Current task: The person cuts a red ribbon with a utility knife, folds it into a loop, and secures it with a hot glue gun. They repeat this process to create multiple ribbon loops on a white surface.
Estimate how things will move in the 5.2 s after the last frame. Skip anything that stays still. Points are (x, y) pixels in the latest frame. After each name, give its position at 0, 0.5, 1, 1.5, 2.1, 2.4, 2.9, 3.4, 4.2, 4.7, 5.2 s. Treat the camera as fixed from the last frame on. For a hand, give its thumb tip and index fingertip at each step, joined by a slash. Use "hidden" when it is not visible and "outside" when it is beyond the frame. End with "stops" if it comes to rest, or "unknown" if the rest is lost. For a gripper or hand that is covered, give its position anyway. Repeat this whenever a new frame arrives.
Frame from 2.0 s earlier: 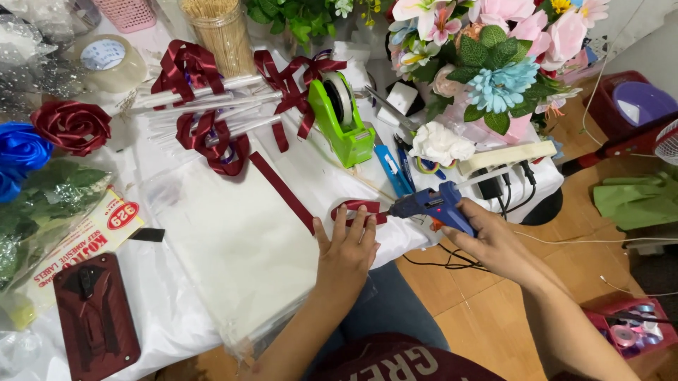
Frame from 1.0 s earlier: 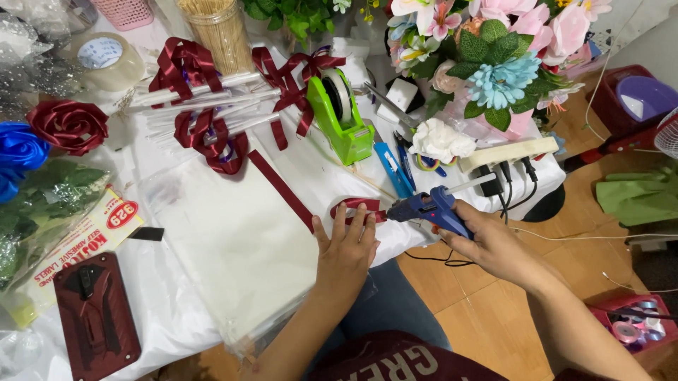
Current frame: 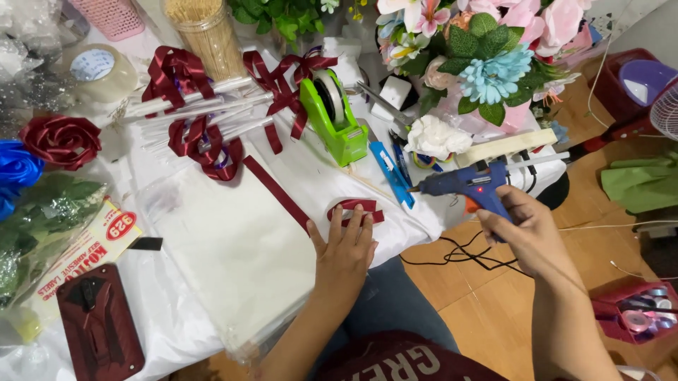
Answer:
blue hot glue gun: (475, 186) (521, 140) (515, 134) stops
dark red ribbon strip: (347, 205) (350, 204) (351, 203) (351, 205) (354, 208) (371, 208) (366, 213) (359, 232) (218, 196) (202, 178) (210, 181)
clear plastic bag: hidden hidden hidden hidden hidden hidden hidden (331, 285) (284, 299) (267, 262) (272, 275)
left hand: (370, 241)/(368, 218) (371, 238)/(367, 218) (372, 237)/(368, 217) (378, 241)/(369, 216) (367, 233)/(371, 208) (363, 213)/(367, 209) (356, 208)/(355, 206) (350, 213)/(354, 223) (216, 228)/(222, 223) (199, 196)/(204, 196) (203, 206)/(210, 206)
right hand: (479, 215)/(480, 209) (525, 154)/(536, 158) (516, 145)/(530, 148) (408, 227)/(409, 219) (380, 231)/(377, 221) (379, 229)/(379, 220) (380, 229)/(381, 222) (386, 233)/(380, 229) (259, 206)/(260, 207) (223, 188)/(227, 189) (238, 189)/(240, 190)

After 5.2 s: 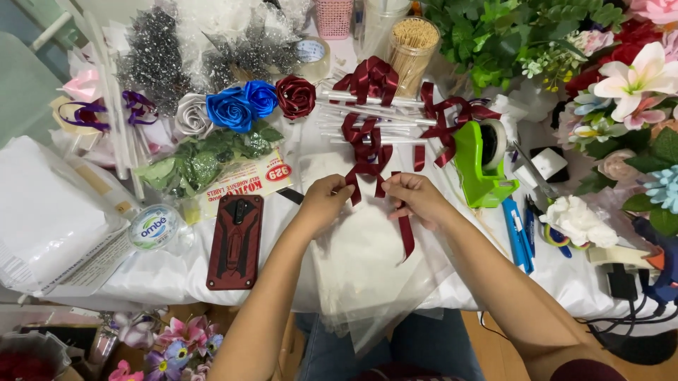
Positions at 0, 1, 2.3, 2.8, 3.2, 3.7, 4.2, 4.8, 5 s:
clear plastic bag: (376, 273) (375, 275) (387, 292) (390, 294) (382, 291) (375, 290) stops
left hand: (349, 190)/(350, 192) (354, 187)/(353, 187) (349, 198)/(348, 184) (351, 199)/(348, 185) (362, 216)/(354, 205) (366, 222)/(352, 203) stops
right hand: (383, 189)/(382, 191) (379, 188)/(378, 190) (379, 190)/(379, 192) (376, 194)/(379, 190) (384, 190)/(382, 190) (391, 208)/(378, 198) (385, 210)/(375, 198) (391, 208)/(376, 196) (393, 209)/(378, 193)

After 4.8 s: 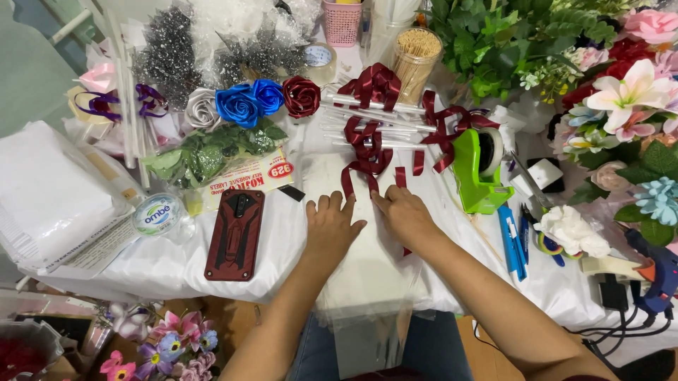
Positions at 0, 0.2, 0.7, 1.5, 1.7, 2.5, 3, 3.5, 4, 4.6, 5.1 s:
dark red ribbon strip: (356, 167) (356, 167) (383, 172) (383, 172) (383, 172) (450, 244) (382, 157) (400, 185) (375, 173) stops
dark red ribbon strip: (402, 181) (402, 181) (411, 205) (513, 206) (521, 247) (428, 261) (415, 246) (403, 232) (409, 215) (449, 250) (452, 232)
clear plastic bag: (369, 286) (369, 285) (374, 276) (388, 281) (422, 295) (410, 330) (379, 280) (380, 305) (389, 299) (385, 287) (385, 287)
left hand: (363, 222)/(351, 198) (362, 221)/(351, 193) (435, 309)/(443, 263) (413, 284)/(430, 275) (455, 287)/(470, 285) (344, 337)/(344, 342) (317, 293)/(323, 287) (314, 336)/(311, 324) (381, 293)/(373, 250) (441, 256)/(449, 234) (434, 231)/(440, 226)
right hand: (389, 209)/(375, 196) (391, 209)/(377, 193) (406, 213)/(412, 189) (524, 203)/(506, 185) (508, 255)/(501, 237) (455, 277)/(449, 278) (436, 192)/(456, 170) (395, 264)/(394, 235) (428, 236)/(414, 215) (465, 263)/(457, 251) (491, 296)/(490, 261)

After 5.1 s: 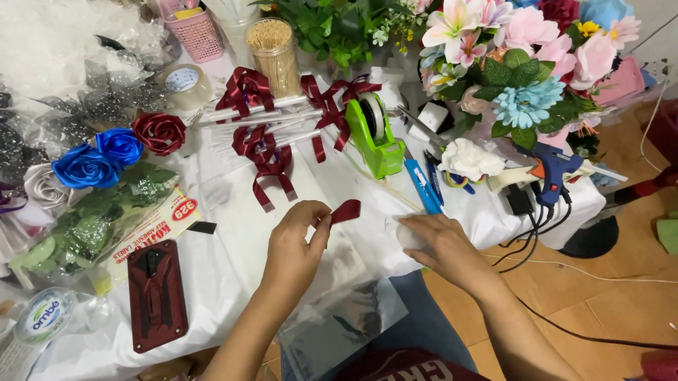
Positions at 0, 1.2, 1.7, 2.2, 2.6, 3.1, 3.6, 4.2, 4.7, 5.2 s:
blue hot glue gun: (554, 169) (554, 169) (554, 169) (554, 169) (554, 169) (555, 164) (518, 212) (454, 207) (451, 209) (438, 216)
dark red ribbon strip: (344, 212) (391, 201) (381, 203) (378, 201) stops
left hand: (324, 219)/(329, 212) (386, 217)/(392, 210) (382, 223)/(391, 213) (380, 226)/(388, 213) (377, 225)/(386, 212) (376, 230)/(382, 210) (379, 225)/(386, 213) stops
right hand: (407, 253)/(397, 222) (401, 198)/(395, 181) (391, 194)/(375, 182) (412, 213)/(395, 210) (460, 201)/(452, 190) (546, 174)/(571, 177) (519, 236)/(517, 225) (454, 226)/(455, 226) (458, 227)/(457, 228) (448, 239)/(451, 220)

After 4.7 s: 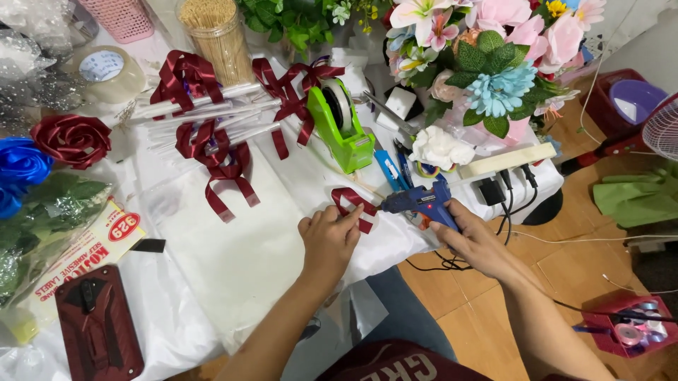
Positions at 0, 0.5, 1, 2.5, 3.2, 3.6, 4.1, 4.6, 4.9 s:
blue hot glue gun: (426, 202) (414, 211) (405, 217) (417, 221) (401, 225) (437, 205) (523, 165) (524, 148) (526, 148)
right hand: (435, 224)/(434, 224) (427, 239)/(428, 216) (416, 239)/(409, 209) (423, 244)/(423, 234) (415, 247)/(415, 235) (444, 236)/(444, 213) (518, 180)/(521, 181) (519, 154)/(536, 159) (521, 157)/(538, 164)

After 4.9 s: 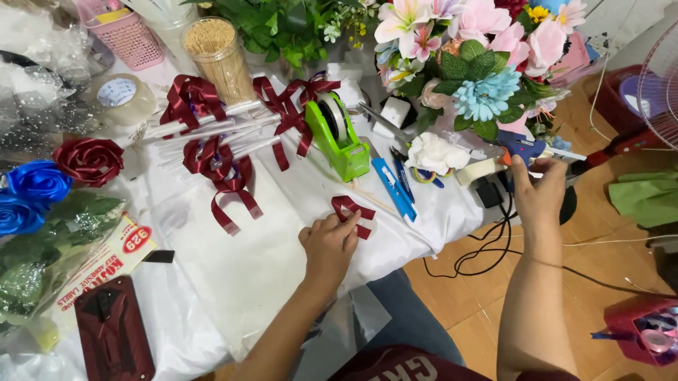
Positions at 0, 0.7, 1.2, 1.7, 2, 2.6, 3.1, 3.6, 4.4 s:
dark red ribbon strip: (346, 206) (351, 210) (345, 210) (330, 205) (331, 208) (345, 208) (357, 219) (364, 220) (346, 254)
left hand: (351, 230)/(356, 214) (357, 229)/(360, 214) (352, 225)/(354, 208) (352, 222)/(342, 201) (353, 222)/(341, 204) (363, 226)/(350, 206) (372, 237)/(364, 217) (383, 268)/(387, 262) (349, 248)/(334, 236)
right hand: (519, 158)/(537, 164) (361, 204)/(356, 197) (371, 233)/(368, 227) (357, 230)/(355, 222) (362, 229)/(361, 225) (375, 231)/(375, 231) (374, 237)/(376, 241) (380, 242)/(380, 243) (372, 274)/(376, 274)

